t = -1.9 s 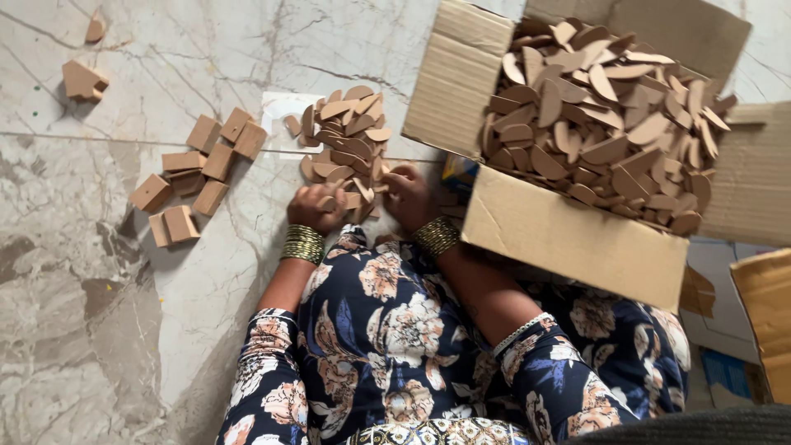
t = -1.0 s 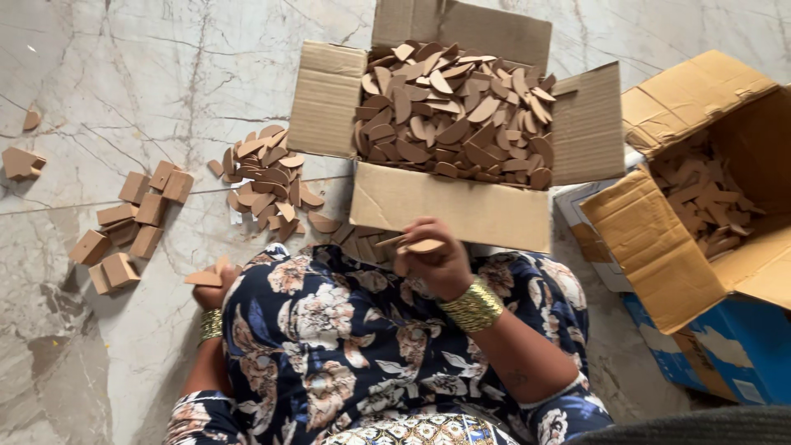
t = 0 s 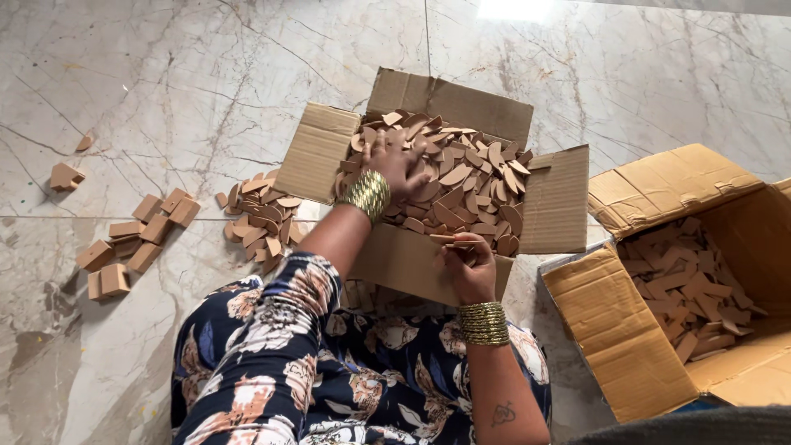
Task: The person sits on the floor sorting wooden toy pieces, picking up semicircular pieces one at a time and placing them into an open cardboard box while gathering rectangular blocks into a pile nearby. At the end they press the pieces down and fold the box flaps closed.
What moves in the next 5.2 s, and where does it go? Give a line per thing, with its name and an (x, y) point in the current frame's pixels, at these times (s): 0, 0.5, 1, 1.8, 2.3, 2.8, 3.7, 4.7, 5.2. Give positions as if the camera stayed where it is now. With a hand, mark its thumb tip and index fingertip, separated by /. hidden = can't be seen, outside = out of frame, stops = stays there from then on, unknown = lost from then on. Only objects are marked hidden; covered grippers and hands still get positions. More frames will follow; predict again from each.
small bunch of semicircular wooden pieces: (454, 240) (460, 239) (448, 137) hidden hidden hidden hidden hidden hidden
left hand: (430, 174)/(422, 137) (428, 183)/(420, 149) (439, 182)/(429, 135) (448, 190)/(425, 147) (446, 190)/(418, 147) (445, 189)/(431, 150) (436, 185)/(422, 149) (279, 252)/(277, 235) (313, 281)/(315, 256)
right hand: (446, 251)/(456, 238) (453, 249)/(465, 236) (442, 149)/(451, 120) (409, 125)/(407, 116) (399, 124)/(390, 121) (450, 194)/(460, 162) (438, 192)/(456, 163) (465, 190)/(481, 164) (446, 185)/(453, 150)

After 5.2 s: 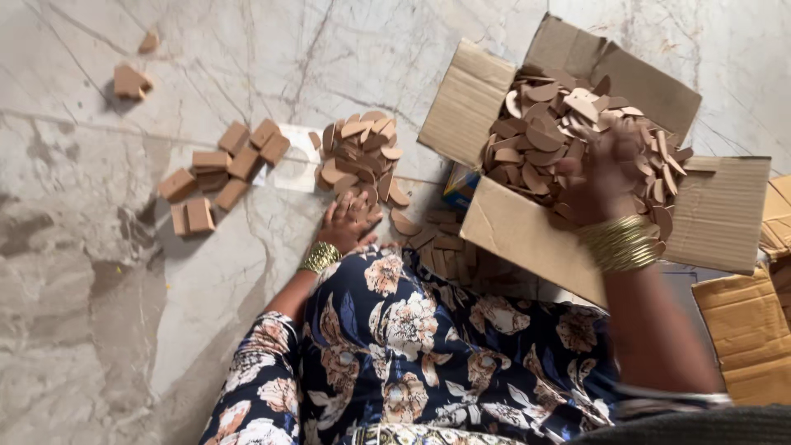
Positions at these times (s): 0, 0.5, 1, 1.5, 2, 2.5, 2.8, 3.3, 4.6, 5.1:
large handful of semicircular wooden pieces: hidden (371, 212) (368, 210) (369, 213) (370, 220) (361, 212) (373, 201) (426, 210) (567, 157) hidden
left hand: (381, 236)/(386, 210) (357, 259)/(316, 221) (371, 236)/(356, 175) (367, 225)/(361, 202) (365, 235)/(365, 216) (356, 228)/(356, 204) (375, 208)/(371, 189) (434, 219)/(440, 194) (573, 168)/(585, 125) (574, 177)/(576, 126)
right hand: (566, 162)/(590, 125) (400, 235)/(396, 214) (378, 239)/(386, 185) (374, 227)/(375, 203) (378, 232)/(375, 214) (372, 222)/(369, 209) (381, 217)/(382, 194) (413, 233)/(431, 201) (581, 164)/(593, 133) (595, 165)/(601, 146)

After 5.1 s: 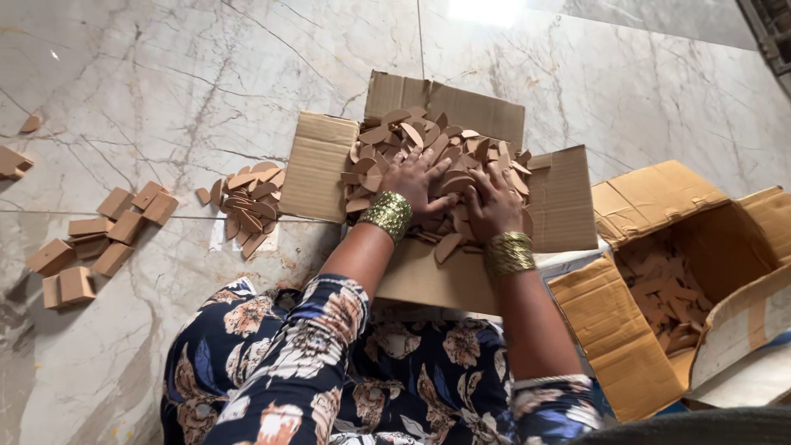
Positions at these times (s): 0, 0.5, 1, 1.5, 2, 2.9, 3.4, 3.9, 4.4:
left hand: (454, 201)/(448, 157) (439, 192)/(433, 155) (401, 217)/(389, 176) (408, 240)/(399, 184) (412, 241)/(404, 184) (410, 236)/(407, 187) (372, 218)/(331, 170) (356, 198)/(357, 201) (406, 246)/(399, 198)
right hand: (469, 188)/(474, 172) (490, 196)/(500, 172) (474, 204)/(489, 174) (446, 242)/(466, 199) (422, 219)/(444, 178) (424, 199)/(446, 164) (425, 199)/(448, 165) (490, 198)/(518, 169) (494, 223)/(522, 189)

